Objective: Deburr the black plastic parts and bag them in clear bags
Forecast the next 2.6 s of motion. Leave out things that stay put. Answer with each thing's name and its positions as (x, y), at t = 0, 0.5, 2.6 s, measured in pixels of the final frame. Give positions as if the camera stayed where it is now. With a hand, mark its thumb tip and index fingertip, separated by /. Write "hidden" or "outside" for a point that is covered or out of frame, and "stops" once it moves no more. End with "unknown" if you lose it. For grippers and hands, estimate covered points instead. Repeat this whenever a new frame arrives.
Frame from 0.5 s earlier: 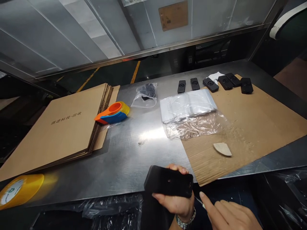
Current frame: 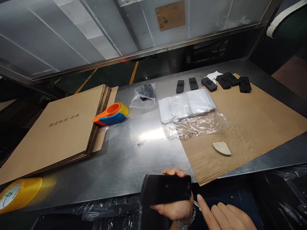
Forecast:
black plastic housing: (166, 189) (168, 180) (182, 178)
left hand: (153, 204)/(161, 173) (154, 192)/(172, 170) (169, 173)/(189, 170)

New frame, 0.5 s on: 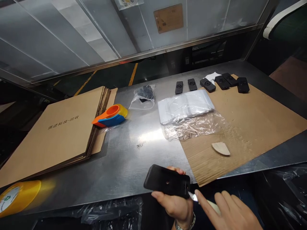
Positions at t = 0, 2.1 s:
black plastic housing: (167, 181) (181, 179)
left hand: (153, 193)/(172, 171) (168, 174)/(188, 171)

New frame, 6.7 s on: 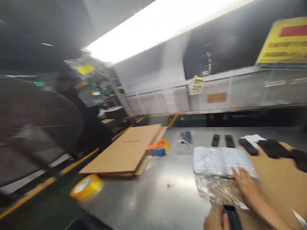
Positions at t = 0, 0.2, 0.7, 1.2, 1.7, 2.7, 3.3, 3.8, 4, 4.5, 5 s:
black plastic housing: hidden (235, 215) (235, 215) (235, 215) (235, 215) (235, 215) (235, 215) (235, 215) (235, 215) outside outside
clear plastic bag: hidden hidden hidden hidden (232, 170) (233, 171) (240, 182) (242, 192) (244, 200) (228, 208) outside
right hand: (234, 178)/(230, 172) (237, 177)/(235, 175) (232, 175)/(233, 171) (236, 171)/(237, 169) (236, 168)/(238, 167) (241, 173)/(245, 176) (250, 176)/(251, 180) (254, 189)/(252, 192) (253, 209)/(249, 208) outside outside

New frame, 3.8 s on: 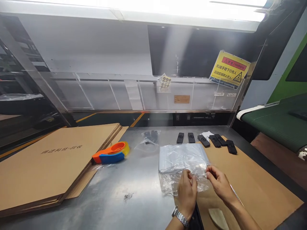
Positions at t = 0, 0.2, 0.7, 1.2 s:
black plastic housing: (196, 218) (196, 218) (196, 222) outside
clear plastic bag: (198, 178) (199, 184) (187, 196) (204, 214)
left hand: (194, 177)/(195, 176) (191, 184)/(196, 184) (176, 200)/(179, 193) (189, 213)/(192, 210)
right hand: (206, 172)/(204, 175) (205, 188)/(202, 189) outside outside

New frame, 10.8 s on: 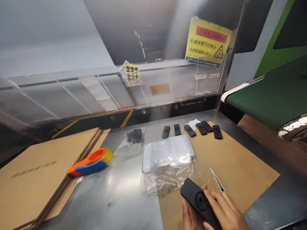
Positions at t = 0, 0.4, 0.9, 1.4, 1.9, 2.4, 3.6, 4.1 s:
black plastic housing: (201, 203) outside outside outside outside outside outside hidden
beige wedge-shaped sponge: hidden (196, 205) outside outside outside outside outside outside
left hand: (182, 199)/(200, 190) outside outside unknown
right hand: (208, 223)/(205, 194) (195, 216)/(192, 201) outside outside outside outside outside outside

